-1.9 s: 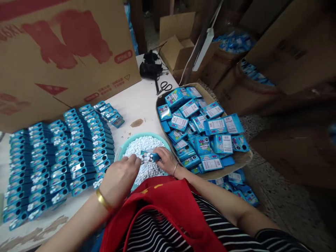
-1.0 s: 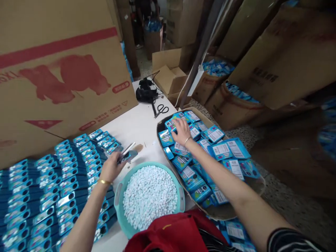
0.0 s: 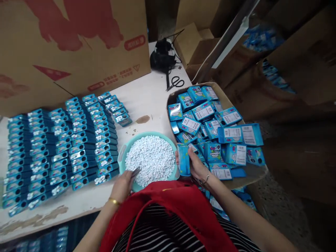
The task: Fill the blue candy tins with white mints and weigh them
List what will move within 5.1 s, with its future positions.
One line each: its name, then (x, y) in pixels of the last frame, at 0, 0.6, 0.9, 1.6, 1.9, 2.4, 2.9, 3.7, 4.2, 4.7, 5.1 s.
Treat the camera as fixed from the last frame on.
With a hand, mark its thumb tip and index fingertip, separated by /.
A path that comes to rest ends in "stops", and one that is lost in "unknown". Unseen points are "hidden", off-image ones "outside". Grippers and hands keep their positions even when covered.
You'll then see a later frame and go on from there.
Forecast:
narrow metal scoop: (135, 173) (145, 166) (151, 166) (138, 162) (146, 160) (151, 164) (136, 157) (148, 162) (157, 164) (144, 159) (150, 161)
blue candy tin: (178, 124) (170, 161) (162, 163) (169, 153) (171, 151) (162, 158) (165, 156) (168, 151) (160, 159) (169, 150) (171, 147)
left hand: (134, 177)/(136, 175) (139, 171)/(141, 166) (142, 174)/(143, 171) (134, 166)/(136, 166) (147, 164)/(149, 160) (144, 171)/(144, 168) (129, 165)/(130, 164) (142, 169)/(143, 164) (145, 172)/(147, 170) (141, 163)/(143, 161) (146, 164)/(149, 159)

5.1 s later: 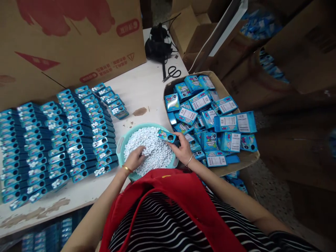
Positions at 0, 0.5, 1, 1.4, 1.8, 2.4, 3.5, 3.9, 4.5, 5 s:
narrow metal scoop: (148, 152) (150, 152) (146, 148) (140, 120) (121, 113) (132, 164) (144, 153) (150, 155) (146, 154) (143, 153)
blue candy tin: (168, 137) (158, 146) (154, 147) (142, 126) (120, 118) stops
blue candy tin: (172, 102) (172, 102) (172, 102) (172, 102) (168, 101) (180, 120) (163, 144) (155, 152) (162, 142) (163, 142)
left hand: (144, 155)/(147, 150) (142, 158)/(142, 157) (139, 157)/(144, 149) (139, 130)/(137, 125) (119, 120)/(117, 116) (125, 170)/(129, 170) (138, 159)/(139, 156) (143, 161)/(148, 164) (143, 156)/(145, 153) (138, 159)/(139, 154)
right hand: (168, 143)/(171, 135) (166, 151)/(159, 144) (162, 152)/(157, 145) (166, 119)/(169, 111) (166, 105)/(176, 94) (182, 120)/(181, 114) (169, 150)/(164, 141) (164, 156)/(156, 149) (166, 148)/(166, 140) (169, 147)/(165, 140)

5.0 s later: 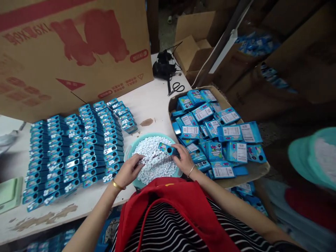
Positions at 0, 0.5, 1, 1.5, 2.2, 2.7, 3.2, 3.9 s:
narrow metal scoop: (149, 159) (158, 158) (154, 158) (152, 158) (158, 157) (155, 158) (152, 158) (159, 157)
blue candy tin: (168, 149) (161, 154) (170, 146) (172, 144) (160, 154) (171, 144) (170, 146) (161, 153)
left hand: (144, 164)/(146, 160) (147, 164)/(150, 166) (147, 161)/(150, 159) (148, 163)/(150, 160) (148, 161)/(150, 164) (149, 162)/(152, 161) (147, 163)/(149, 159) (147, 163)/(150, 165)
right hand: (174, 155)/(170, 147) (170, 159)/(163, 152) (175, 152)/(173, 145) (175, 151)/(175, 144) (170, 159)/(163, 152) (174, 149)/(174, 143) (174, 151)/(173, 144) (172, 159)/(165, 151)

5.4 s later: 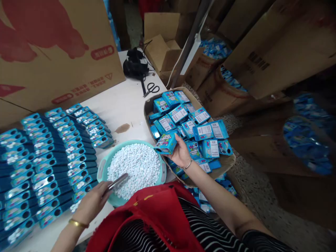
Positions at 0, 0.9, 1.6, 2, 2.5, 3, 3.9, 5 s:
narrow metal scoop: (118, 182) hidden (124, 179) (134, 178) (120, 177) (132, 173) (120, 172) (134, 179)
blue candy tin: (166, 143) (168, 194) (150, 168) (143, 174) (148, 163) (153, 160) (146, 168) (145, 170)
left hand: (111, 190)/(114, 186) (132, 181)/(133, 177) (121, 189)/(122, 181) (122, 188)/(126, 188) (115, 184)/(118, 181) (130, 180)/(130, 175) (111, 184)/(112, 180) (126, 187)/(127, 186)
right hand: (175, 134)/(166, 135) (173, 190)/(167, 180) (154, 172)/(151, 165) (151, 175)/(144, 170) (154, 168)/(153, 160) (156, 166)/(158, 157) (154, 170)/(149, 164) (154, 174)/(146, 168)

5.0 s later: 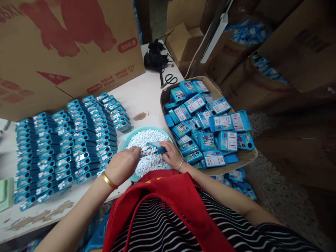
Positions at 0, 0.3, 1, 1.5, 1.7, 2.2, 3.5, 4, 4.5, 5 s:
narrow metal scoop: (146, 152) (148, 151) (149, 152) (147, 151) (151, 152) (155, 149) (137, 164) (145, 157) (142, 152) (143, 150)
blue candy tin: (156, 148) (157, 148) (163, 139) (157, 148) (156, 149) (155, 152) (125, 133) stops
blue candy tin: hidden hidden hidden hidden hidden (184, 139) (183, 141) (184, 139) (168, 143) (152, 147)
left hand: (139, 157)/(140, 157) (137, 156)/(140, 157) (147, 157)/(148, 153) (140, 158)/(141, 155) (139, 157)/(143, 157) (149, 155)/(150, 145) (133, 170)/(135, 170) (147, 157)/(147, 153) (142, 156)/(141, 153) (136, 158)/(139, 152)
right hand: (164, 153)/(157, 147) (164, 153)/(158, 146) (167, 145)/(169, 138) (165, 153)/(159, 146) (163, 154)/(159, 148) (156, 154)/(154, 145) (184, 147)/(183, 140) (189, 143)/(183, 137) (170, 149)/(169, 140) (157, 153)/(153, 147)

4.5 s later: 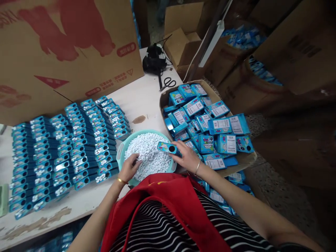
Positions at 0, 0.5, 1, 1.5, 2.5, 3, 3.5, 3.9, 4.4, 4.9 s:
narrow metal scoop: (142, 157) (143, 155) (131, 154) (142, 157) (133, 157) (146, 158) (148, 157) (135, 149) (147, 155) (145, 157)
blue candy tin: (168, 148) (152, 152) (156, 150) (162, 147) (159, 149) (162, 146) (153, 153) (157, 152) (163, 147) (154, 153)
left hand: (142, 161)/(141, 157) (137, 164)/(139, 157) (124, 161)/(126, 160) (144, 160)/(144, 158) (126, 162)/(128, 162) (144, 163)/(145, 159) (140, 164)/(142, 164) (128, 158)/(130, 156) (147, 160)/(149, 156) (139, 164)/(141, 162)
right hand: (170, 154)/(169, 145) (157, 157)/(153, 151) (162, 155)/(158, 148) (164, 152)/(164, 144) (164, 153)/(161, 146) (164, 151)/(165, 144) (162, 158)/(155, 151) (164, 157)/(158, 149) (165, 152)/(166, 145) (162, 157)/(156, 151)

